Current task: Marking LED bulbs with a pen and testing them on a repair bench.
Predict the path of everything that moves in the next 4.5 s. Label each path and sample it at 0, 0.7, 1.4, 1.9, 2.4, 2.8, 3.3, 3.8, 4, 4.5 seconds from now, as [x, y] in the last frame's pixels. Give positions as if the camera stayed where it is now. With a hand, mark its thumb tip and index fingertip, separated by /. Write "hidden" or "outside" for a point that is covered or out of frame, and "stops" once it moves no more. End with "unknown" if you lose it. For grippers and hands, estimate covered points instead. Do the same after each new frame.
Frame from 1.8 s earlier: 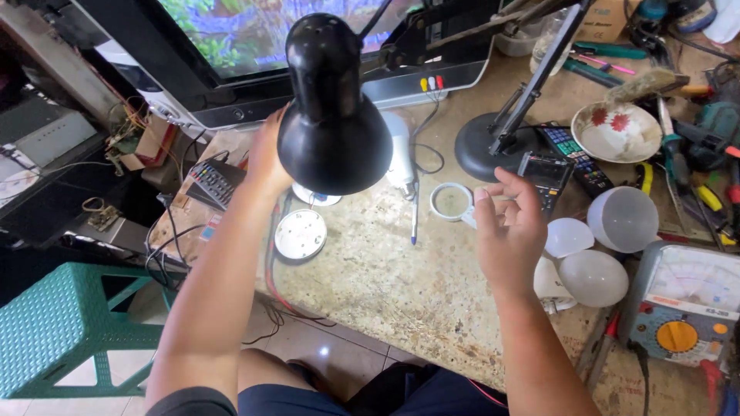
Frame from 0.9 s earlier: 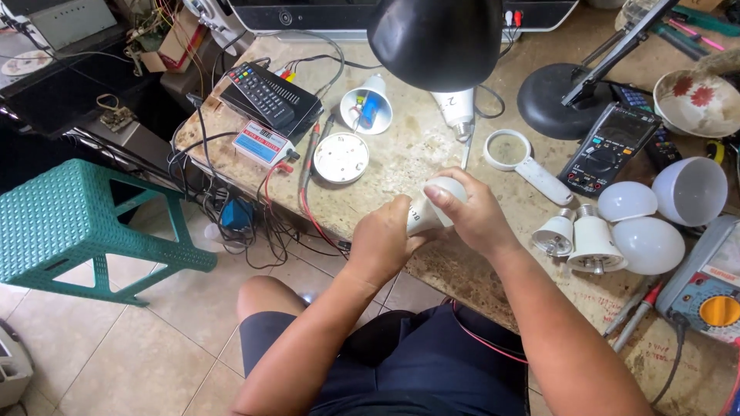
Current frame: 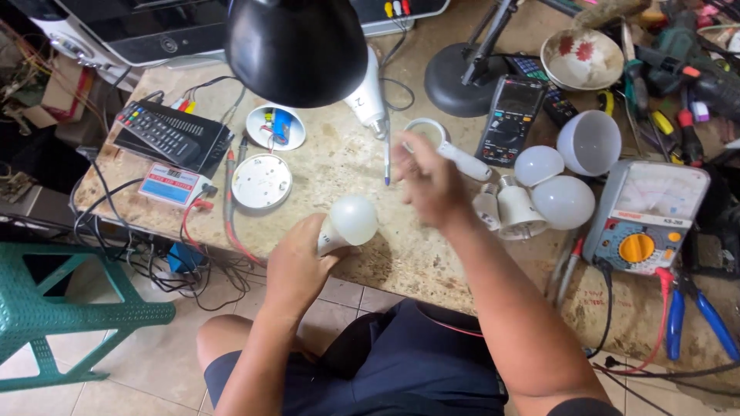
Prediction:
small white LED bulb: [346, 224] [332, 207] [334, 210] [337, 210] [337, 210] [342, 209] [343, 207] [343, 207] [342, 206] [336, 206]
white pen-like tool with blue end: [386, 154] [400, 163] [422, 158] [391, 194] [384, 200] [380, 202] [376, 192] [381, 193] [371, 204] [366, 199]
left hand: [345, 252]/[331, 221] [352, 237]/[318, 191] [349, 231]/[322, 198] [347, 231]/[326, 196] [347, 230]/[325, 194] [347, 232]/[328, 195] [347, 233]/[328, 195] [349, 231]/[329, 194] [348, 231]/[328, 194] [343, 227]/[325, 190]
right hand: [400, 156]/[393, 140] [416, 180]/[412, 173] [400, 164]/[398, 153] [353, 199]/[354, 194] [347, 202]/[352, 198] [345, 207]/[347, 203] [341, 203]/[346, 202] [347, 198]/[348, 198] [333, 206]/[338, 207] [332, 205]/[335, 207]

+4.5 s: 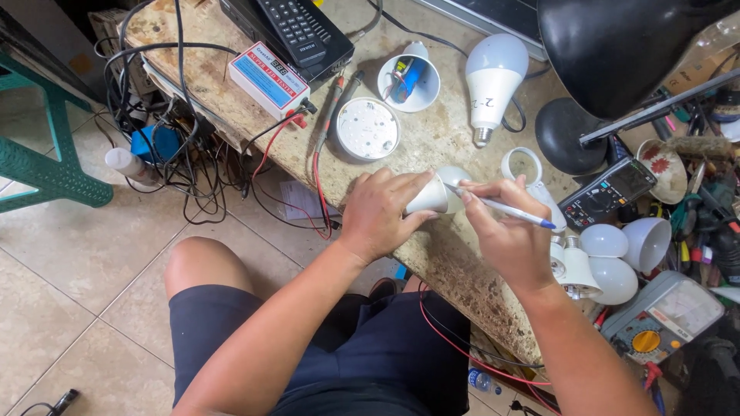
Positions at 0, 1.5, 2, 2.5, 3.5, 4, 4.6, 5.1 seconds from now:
white pen-like tool with blue end: [504, 208] [505, 208] [500, 218] [496, 217] [516, 210] [515, 217] [523, 202] [510, 201]
left hand: [435, 216]/[435, 172] [429, 217]/[434, 174] [430, 224]/[438, 180] [428, 221]/[435, 177] [430, 222]/[439, 179] [430, 222]/[439, 177] [424, 224]/[439, 187] [431, 220]/[437, 176]

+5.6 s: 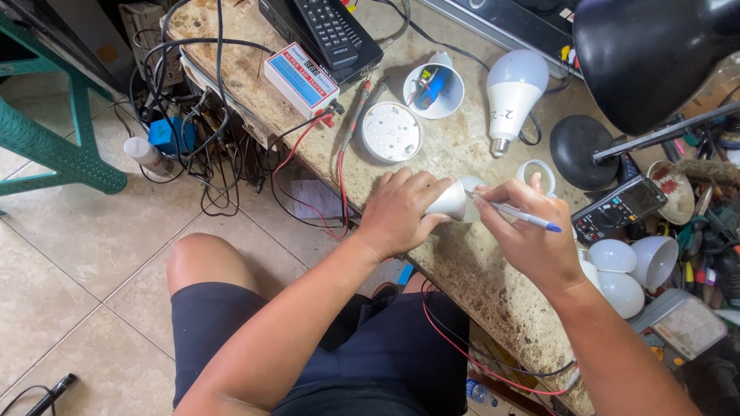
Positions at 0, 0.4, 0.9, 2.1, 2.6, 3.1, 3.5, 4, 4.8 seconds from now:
small white LED bulb: [459, 200] [459, 199] [461, 200] [461, 199] [462, 200] [463, 199] [461, 201] [465, 209] [469, 215]
white pen-like tool with blue end: [518, 214] [504, 234] [504, 235] [490, 246] [501, 237] [493, 248] [494, 255] [494, 219] [504, 254]
left hand: [446, 222]/[451, 180] [447, 221]/[448, 183] [447, 222]/[450, 181] [446, 221]/[456, 177] [448, 219]/[458, 179] [449, 218]/[458, 177] [451, 221]/[455, 180] [454, 231]/[465, 184] [456, 238]/[467, 191]
right hand: [476, 199]/[481, 197] [470, 210]/[474, 211] [473, 215]/[474, 215] [466, 221]/[468, 219] [470, 217]/[472, 216] [468, 225]/[468, 223] [470, 228]/[470, 222] [487, 209]/[483, 203] [479, 237]/[475, 224]

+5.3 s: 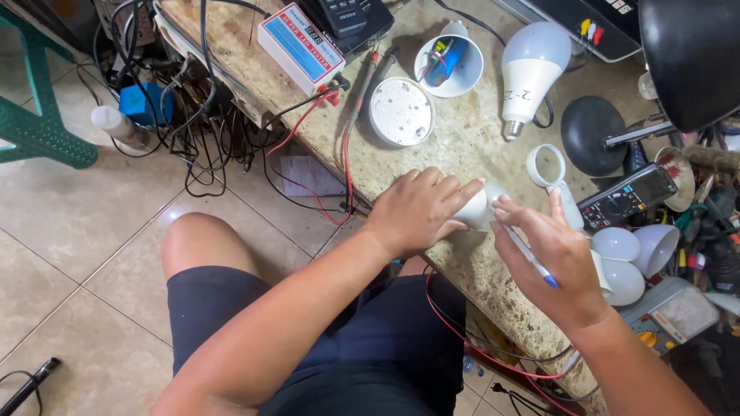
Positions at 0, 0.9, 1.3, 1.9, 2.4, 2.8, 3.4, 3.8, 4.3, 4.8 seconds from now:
white pen-like tool with blue end: [528, 252] [529, 256] [503, 273] [507, 265] [511, 259] [508, 259] [510, 269] [506, 264] [512, 260] [506, 262]

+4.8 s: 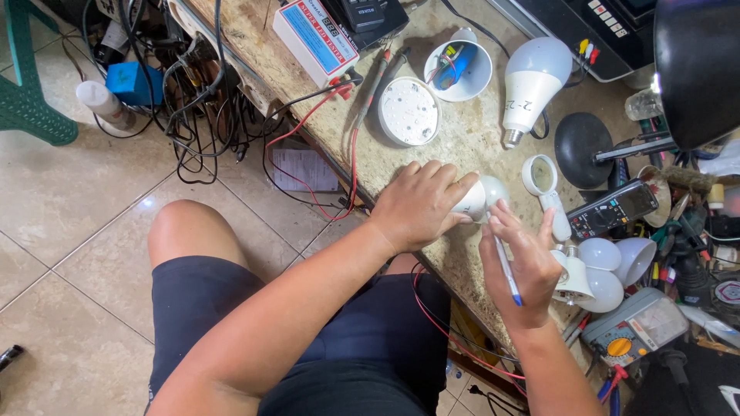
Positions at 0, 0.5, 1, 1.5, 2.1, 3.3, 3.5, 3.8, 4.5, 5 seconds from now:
white pen-like tool with blue end: [505, 265] [512, 261] [503, 266] [511, 257] [500, 262] [508, 257] [506, 253] [511, 242] [501, 247] [514, 252]
left hand: [471, 221]/[475, 174] [463, 220]/[477, 173] [462, 220]/[476, 172] [465, 219]/[476, 170] [465, 222]/[475, 175] [465, 218]/[478, 167] [458, 215]/[478, 165] [460, 210]/[475, 162] [463, 209]/[482, 159] [462, 211]/[488, 167]
right hand: [486, 226]/[484, 224] [489, 226]/[487, 225] [485, 229]/[483, 228] [487, 221]/[487, 221] [482, 225]/[481, 223] [488, 222]/[486, 219] [486, 216]/[485, 214] [486, 209]/[484, 206] [484, 211]/[482, 208] [493, 221]/[490, 218]

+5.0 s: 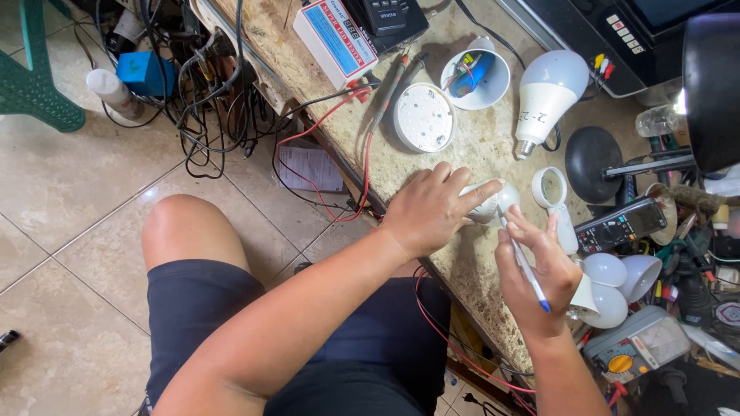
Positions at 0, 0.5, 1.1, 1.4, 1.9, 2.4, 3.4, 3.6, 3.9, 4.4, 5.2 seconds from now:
white pen-like tool with blue end: [525, 266] [513, 262] [527, 252] [511, 250] [544, 239] [554, 257] [567, 245] [557, 240] [555, 240] [553, 243] [548, 241]
left hand: [472, 221]/[501, 178] [473, 218]/[496, 172] [475, 214]/[492, 168] [476, 213]/[489, 164] [475, 215]/[499, 167] stops
right hand: [505, 233]/[502, 230] [497, 225]/[496, 224] [503, 220]/[501, 217] [494, 216]/[493, 214] [511, 216]/[513, 215] [520, 234]/[525, 228] [523, 217]/[525, 216] [520, 215]/[520, 214] [518, 215]/[519, 215] stops

